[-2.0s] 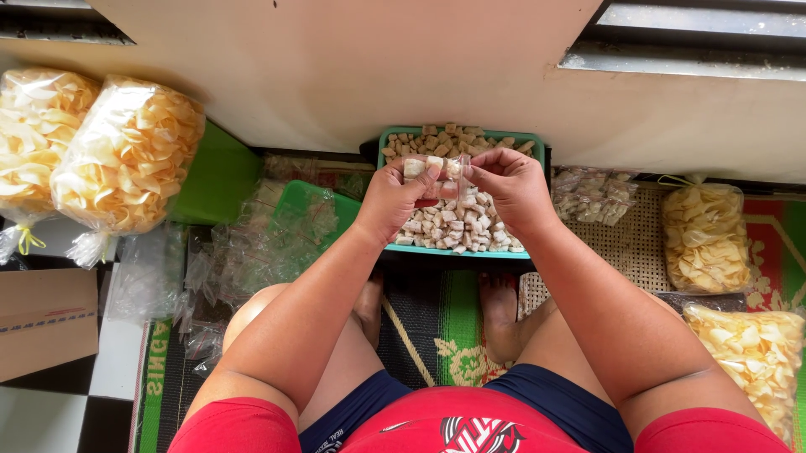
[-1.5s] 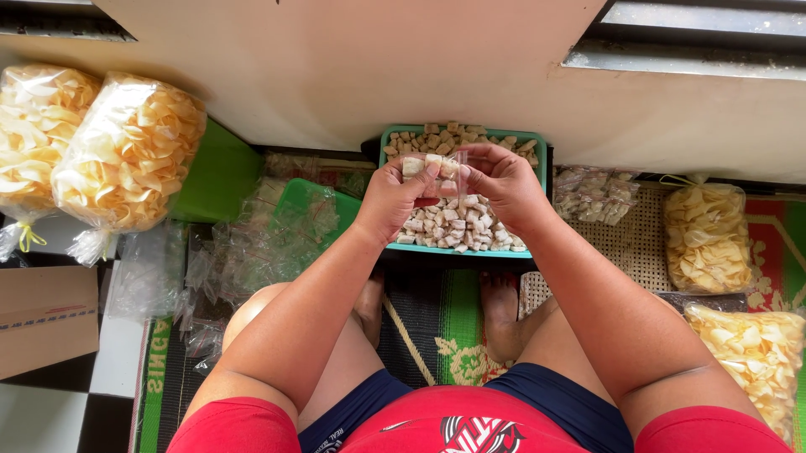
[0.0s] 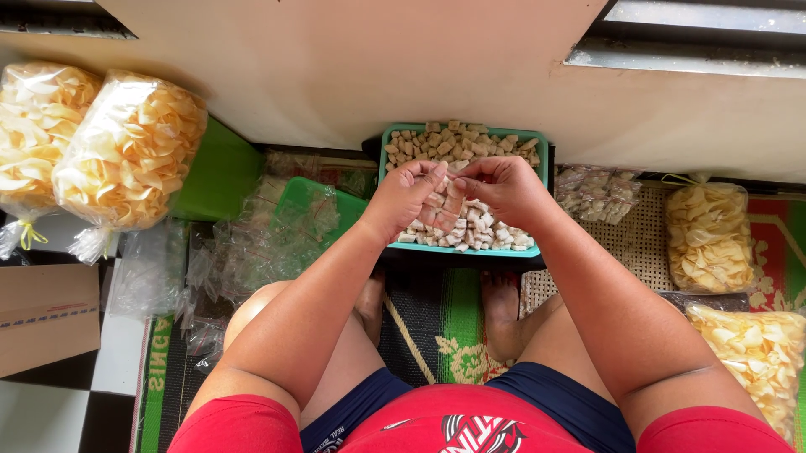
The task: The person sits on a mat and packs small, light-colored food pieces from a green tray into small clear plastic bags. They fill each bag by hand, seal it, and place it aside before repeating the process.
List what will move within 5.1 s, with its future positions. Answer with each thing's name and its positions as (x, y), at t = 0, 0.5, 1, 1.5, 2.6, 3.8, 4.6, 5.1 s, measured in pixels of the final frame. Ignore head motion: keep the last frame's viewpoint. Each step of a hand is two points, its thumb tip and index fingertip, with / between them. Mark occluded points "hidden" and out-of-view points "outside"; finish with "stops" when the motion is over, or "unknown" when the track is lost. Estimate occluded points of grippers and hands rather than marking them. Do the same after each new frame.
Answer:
small clear zip bag of food pieces: (441, 201) (445, 197) (489, 161) (709, 207) (612, 210) hidden hidden hidden
left hand: (449, 165)/(450, 171) (448, 165)/(446, 165) (443, 171)/(443, 169) (398, 187)/(396, 168) (350, 204)/(347, 215) (421, 254)/(428, 232) (265, 285)/(265, 285) (275, 274)/(245, 268)
right hand: (455, 184)/(455, 178) (449, 176)/(452, 164) (493, 140)/(496, 138) (727, 190)/(721, 192) (619, 208)/(620, 209) (508, 213)/(503, 199) (538, 211)/(542, 210) (557, 216)/(562, 214)

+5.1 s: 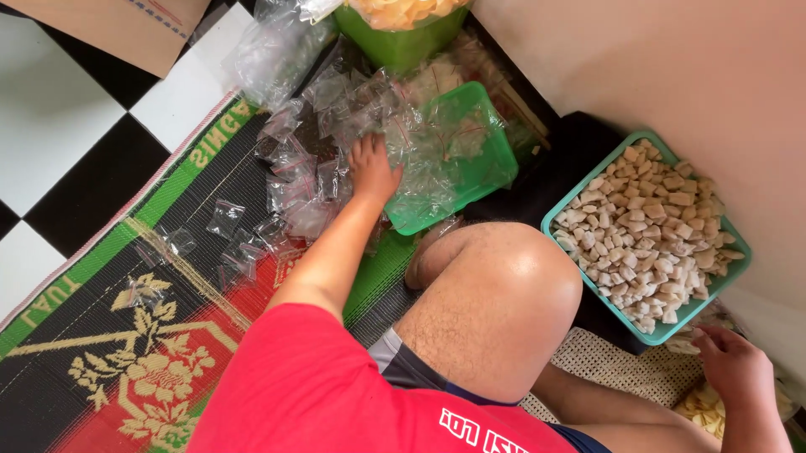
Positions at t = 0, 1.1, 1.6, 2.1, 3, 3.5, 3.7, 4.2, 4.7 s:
small clear zip bag with red strip: hidden (383, 129) (383, 122) (518, 138) (713, 293) (724, 262) (714, 241) (690, 211) (683, 199)
left hand: (401, 164)/(381, 135) (406, 136)/(383, 116) (400, 126)/(383, 118) (552, 160)/(534, 134) (719, 315)/(718, 301) (724, 283)/(723, 272) (723, 270)/(710, 252) (703, 240)/(684, 223) (696, 226)/(681, 208)
right hand: (701, 334)/(698, 332) (697, 331)/(694, 328) (694, 326)/(691, 325) (710, 307)/(709, 298) (746, 360)/(725, 317) (757, 316)/(750, 274) (773, 295)/(773, 272) (667, 278)/(674, 262) (652, 265)/(661, 258)

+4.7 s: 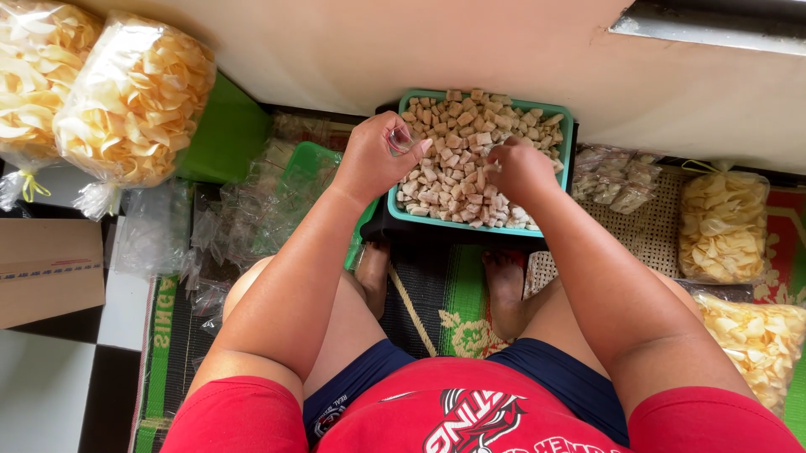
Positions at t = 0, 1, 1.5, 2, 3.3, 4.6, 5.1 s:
small clear zip bag with red strip: (398, 137) (470, 168) (480, 161) (470, 167) (459, 180) (384, 85) (405, 98)
light-colored food piece: (494, 165) (484, 165) (477, 165) (461, 179) (443, 188) hidden hidden
left hand: (425, 146)/(405, 143) (481, 200)/(474, 154) (478, 169)/(472, 165) (471, 167)/(466, 159) (462, 163)/(463, 169) (380, 98)/(377, 87) (400, 112)/(394, 97)
right hand: (487, 176)/(490, 166) (460, 183)/(462, 172) (487, 165)/(487, 153) (474, 177)/(479, 171) (480, 191)/(463, 183) (454, 108)/(465, 102) (456, 95)/(451, 93)

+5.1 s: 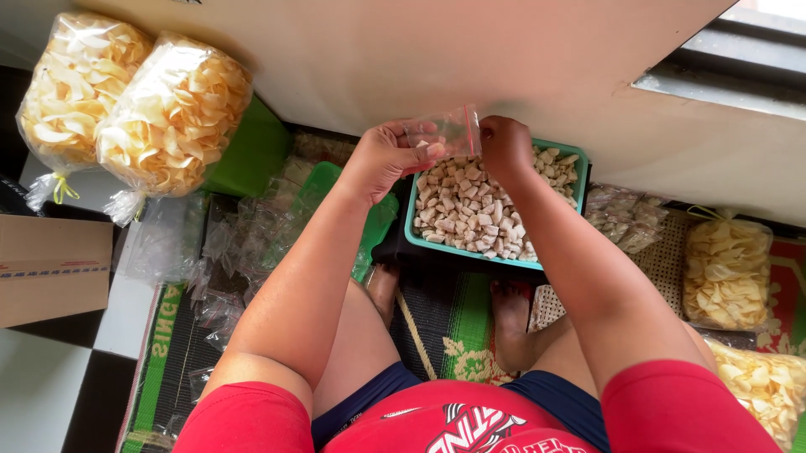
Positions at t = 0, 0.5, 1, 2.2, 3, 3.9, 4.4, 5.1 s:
small clear zip bag with red strip: (443, 135) (507, 183) (517, 196) (523, 192) (516, 198) (509, 204) stops
light-colored food piece: hidden (477, 189) (494, 205) (504, 200) (494, 203) (497, 192) (489, 190) (490, 188)
light-colored food piece: hidden (549, 188) (532, 197) (529, 203) (524, 193) (500, 205) (486, 212) (487, 210)
left hand: (438, 148)/(431, 132) (495, 195)/(492, 174) (511, 214)/(508, 193) (508, 193)/(505, 188) (517, 213)/(508, 187) (516, 202)/(516, 194) (495, 190)/(502, 194) (499, 186)/(505, 193)
right hand: (483, 132)/(478, 130) (547, 194)/(558, 178) (535, 205)/(540, 193) (534, 189)/(547, 191) (534, 193)/(548, 196) (518, 209)/(521, 203) (522, 221)/(511, 216) (523, 215)/(518, 209)

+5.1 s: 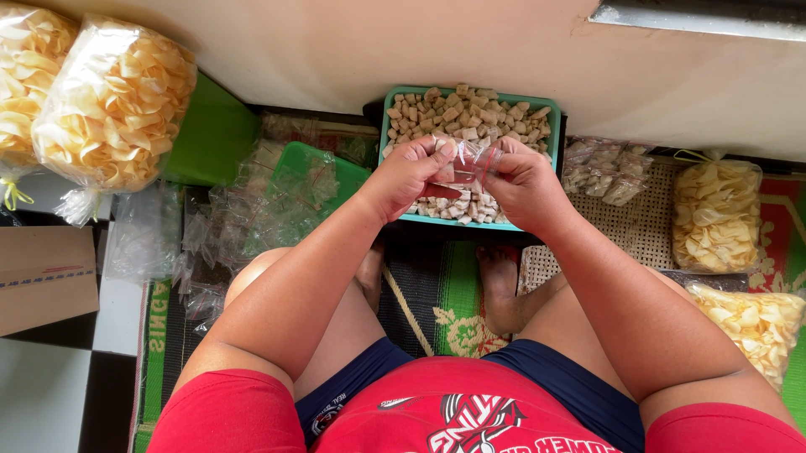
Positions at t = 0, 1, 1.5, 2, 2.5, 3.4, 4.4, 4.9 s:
small clear zip bag with red strip: (462, 162) (460, 162) (458, 163) (449, 143) (361, 90) (367, 87) (461, 149) (469, 160)
light-colored food piece: (443, 148) (444, 156) (442, 155) (424, 134) (337, 91) (344, 86) (440, 139) (451, 143)
light-colored food piece: (442, 172) (442, 173) (437, 175) (422, 154) (344, 112) (349, 107) (436, 160) (445, 163)
light-colored food piece: hidden hidden hidden hidden hidden hidden (487, 156) (466, 173)
left hand: (453, 146)/(461, 152) (445, 135)/(463, 147) (444, 133)/(460, 150) (420, 114)/(438, 128) (321, 72)/(348, 90) (328, 65)/(355, 76) (439, 117)/(458, 135) (451, 125)/(465, 140)
right hand: (479, 174)/(473, 167) (477, 168)/(470, 169) (477, 173)/(464, 174) (478, 157)/(474, 138) (482, 132)/(480, 129) (422, 133)/(416, 133) (492, 158)/(497, 146) (479, 178)/(481, 168)

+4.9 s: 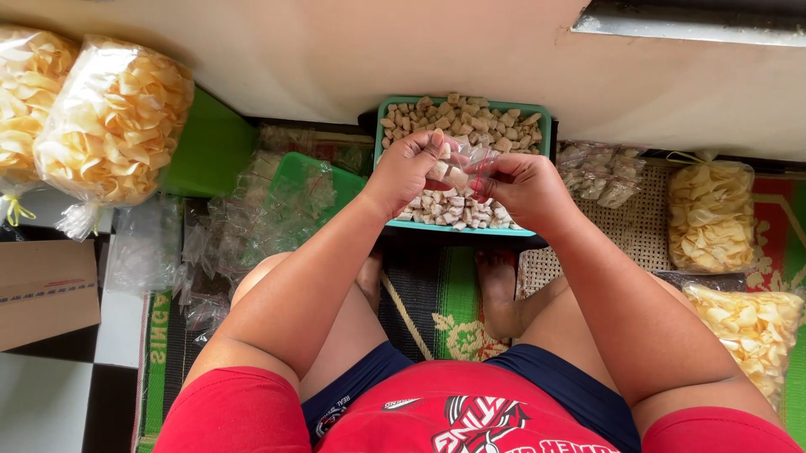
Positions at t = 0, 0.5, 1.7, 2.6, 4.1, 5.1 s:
small clear zip bag with red strip: (460, 166) (453, 170) (382, 124) (403, 132) (433, 151) (432, 153)
light-colored food piece: (442, 150) (437, 156) (356, 119) (381, 128) (412, 142) (416, 140)
light-colored food piece: (437, 170) (432, 176) hidden (384, 146) hidden hidden
light-colored food piece: (457, 179) (450, 182) (383, 138) (404, 147) hidden hidden
light-colored food piece: hidden hidden (457, 142) (451, 131) (435, 149) (433, 153)
left hand: (441, 133)/(456, 147) (437, 137)/(453, 153) (373, 115)/(375, 111) (383, 146)/(396, 119) (420, 143)/(432, 138) (422, 142)/(422, 139)
right hand: (470, 184)/(472, 174) (463, 185)/(465, 178) (455, 146)/(462, 133) (459, 133)/(462, 131) (444, 157)/(448, 143) (449, 161)/(454, 156)

